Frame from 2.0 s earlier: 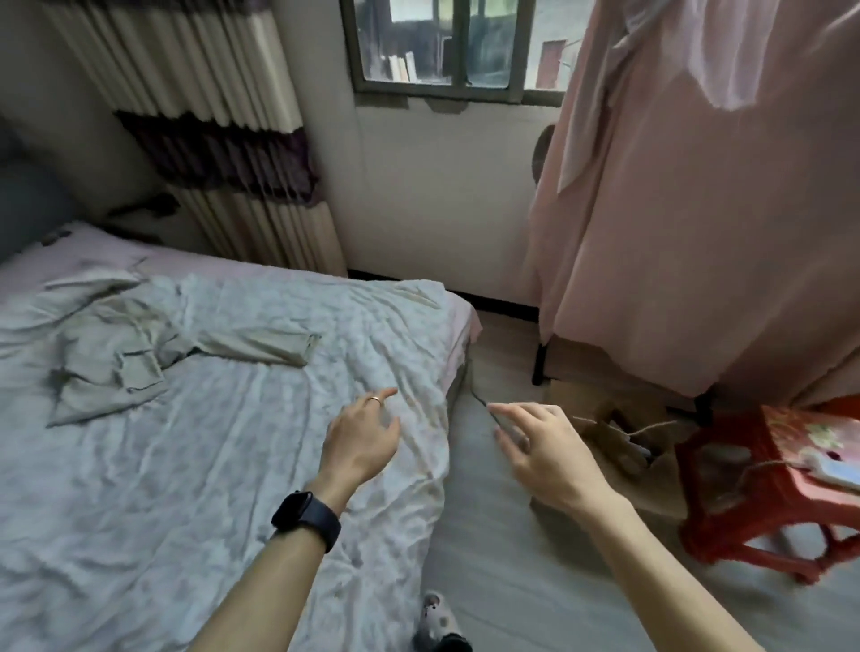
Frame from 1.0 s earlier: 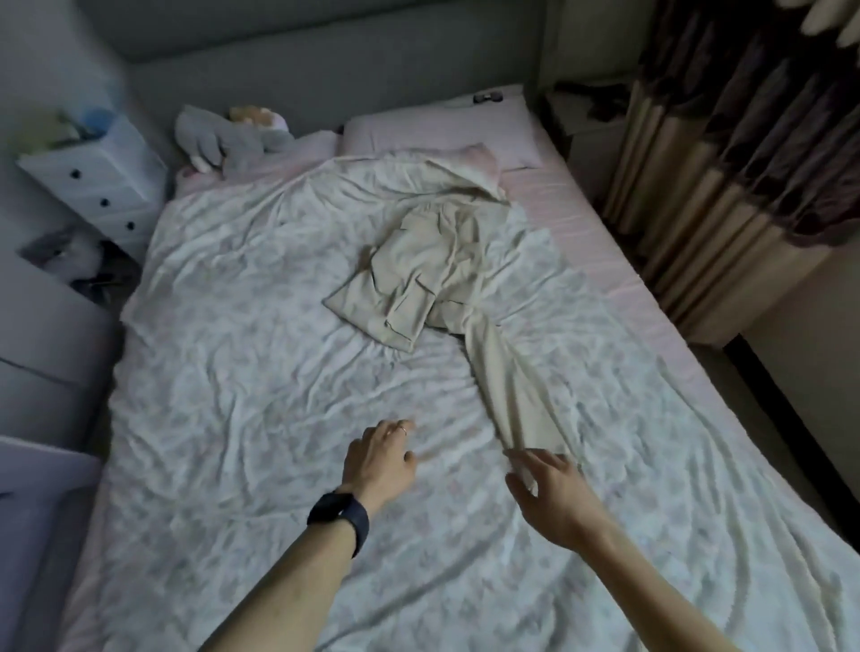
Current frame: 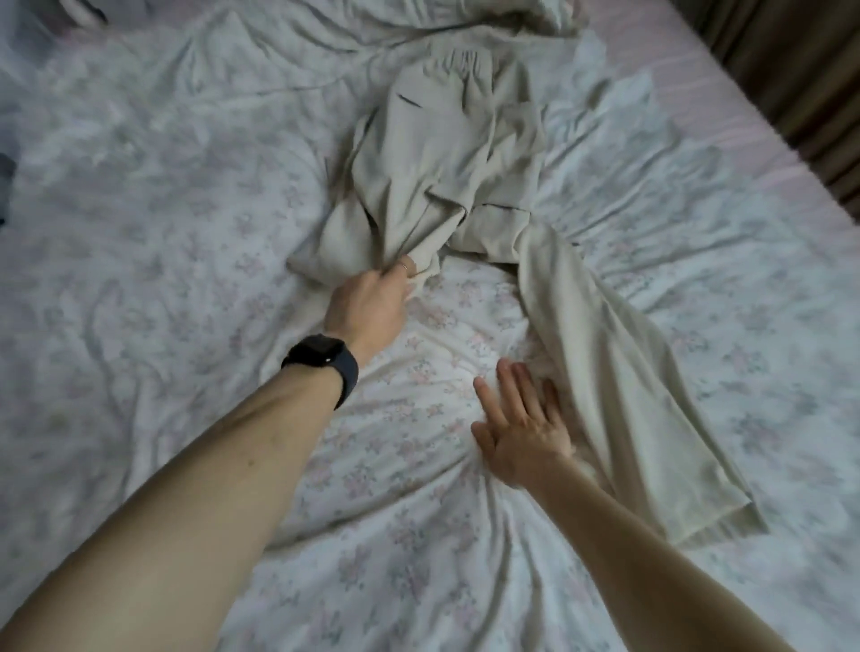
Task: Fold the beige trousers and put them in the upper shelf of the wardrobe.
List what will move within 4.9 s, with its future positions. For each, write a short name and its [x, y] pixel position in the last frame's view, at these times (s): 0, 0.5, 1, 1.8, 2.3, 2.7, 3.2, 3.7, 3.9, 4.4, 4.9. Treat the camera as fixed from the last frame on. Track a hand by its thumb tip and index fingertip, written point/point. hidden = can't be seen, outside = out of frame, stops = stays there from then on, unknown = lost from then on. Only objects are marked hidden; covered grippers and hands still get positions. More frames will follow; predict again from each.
beige cargo trousers: [464, 215] [485, 320] outside [468, 634] [511, 575] outside outside outside outside outside hidden
right hand: [479, 418]/[484, 374] outside/[616, 545] outside outside/[435, 650] [534, 490]/[554, 474] [459, 467]/[445, 325] outside unknown

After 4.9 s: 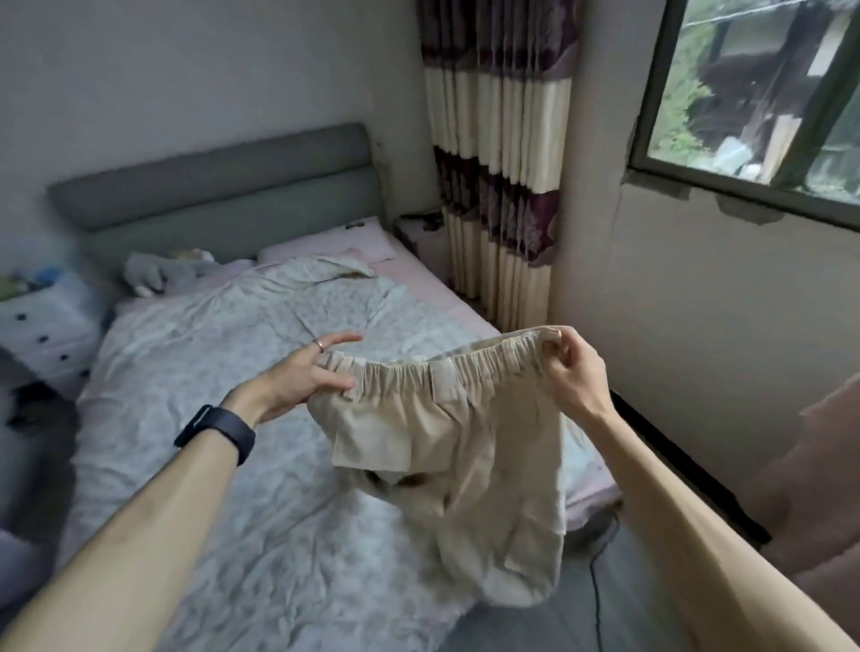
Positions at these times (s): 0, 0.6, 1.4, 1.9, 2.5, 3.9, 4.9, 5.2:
left hand: [357, 386]/[367, 341] outside unknown
right hand: [548, 350]/[533, 338] [406, 64]/[376, 46] unknown

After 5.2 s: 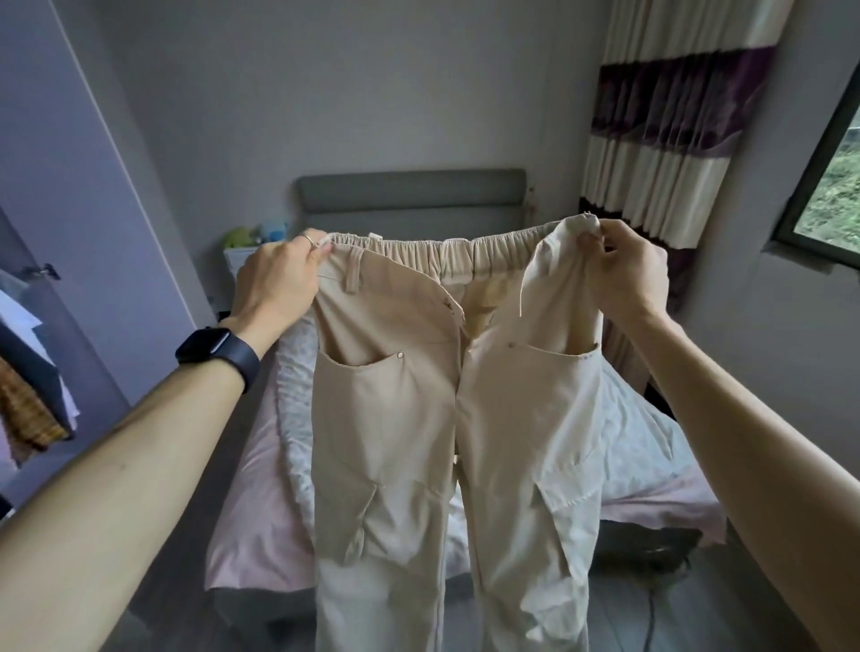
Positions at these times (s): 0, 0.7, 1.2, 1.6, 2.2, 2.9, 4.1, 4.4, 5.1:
beige cargo trousers: [457, 430] [433, 267] [412, 316] [417, 363] [418, 393] [411, 378] [390, 413] [397, 431] [392, 457]
left hand: [321, 240]/[316, 241] [364, 208]/[361, 212] [372, 278]/[370, 283] [398, 335]/[392, 328] [495, 385]/[470, 392] [409, 381]/[408, 385] [420, 449]/[419, 479] [376, 517]/[375, 522] [347, 567]/[341, 580]
right hand: [591, 228]/[594, 220] [487, 203]/[486, 204] [454, 274]/[453, 276] [452, 330]/[459, 326] [457, 346]/[466, 353] [403, 324]/[407, 325] [432, 482]/[439, 478] [390, 548]/[391, 547] [414, 557]/[422, 556]

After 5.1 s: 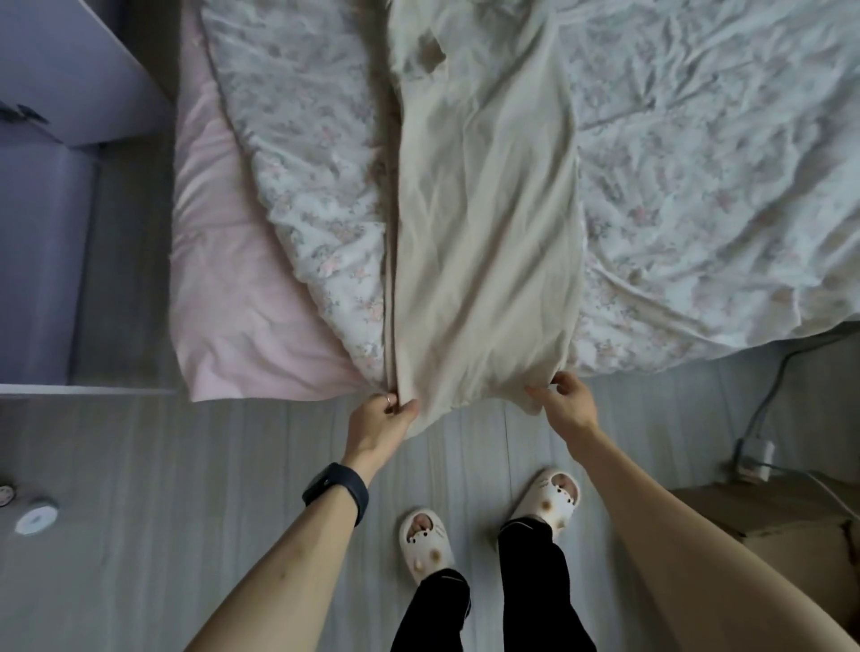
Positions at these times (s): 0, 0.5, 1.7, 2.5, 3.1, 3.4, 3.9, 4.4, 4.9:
beige cargo trousers: [484, 202] [485, 212] [576, 185] [503, 56] [477, 130] [476, 117] [482, 139] [481, 134] [477, 51]
left hand: [415, 404]/[407, 421] [403, 409]/[390, 443] [225, 590]/[327, 536] outside/[361, 29] [400, 75]/[379, 95] [386, 34]/[371, 51] [408, 24]/[392, 43] [418, 38]/[412, 36] outside
right hand: [528, 385]/[539, 383] [579, 395]/[576, 433] outside outside/[691, 32] [579, 70]/[581, 89] [600, 24]/[603, 46] [580, 42]/[579, 64] [572, 37]/[568, 37] outside

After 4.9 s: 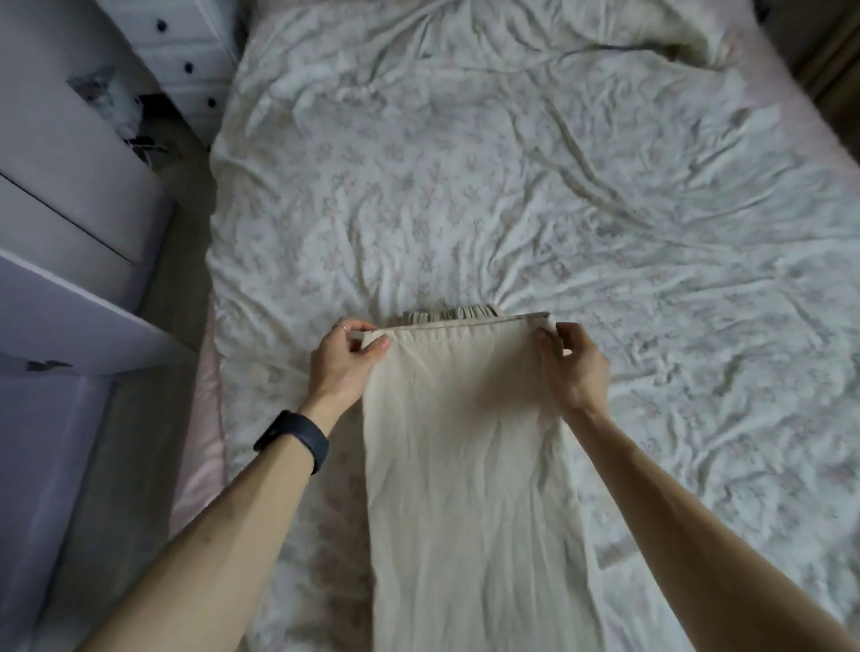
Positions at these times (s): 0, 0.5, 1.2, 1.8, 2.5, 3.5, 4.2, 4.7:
beige cargo trousers: [477, 477] [471, 442] [471, 442] [474, 459] [473, 478] [472, 466] outside outside
left hand: [390, 334]/[376, 330] [455, 379]/[447, 335] [436, 505]/[428, 462] [412, 571]/[400, 589] [457, 588]/[450, 536] [409, 590]/[411, 591] outside outside
right hand: [545, 327]/[544, 331] [475, 342]/[485, 308] [524, 508]/[538, 465] [552, 580]/[567, 601] [492, 593]/[497, 538] [546, 588]/[566, 603] outside outside

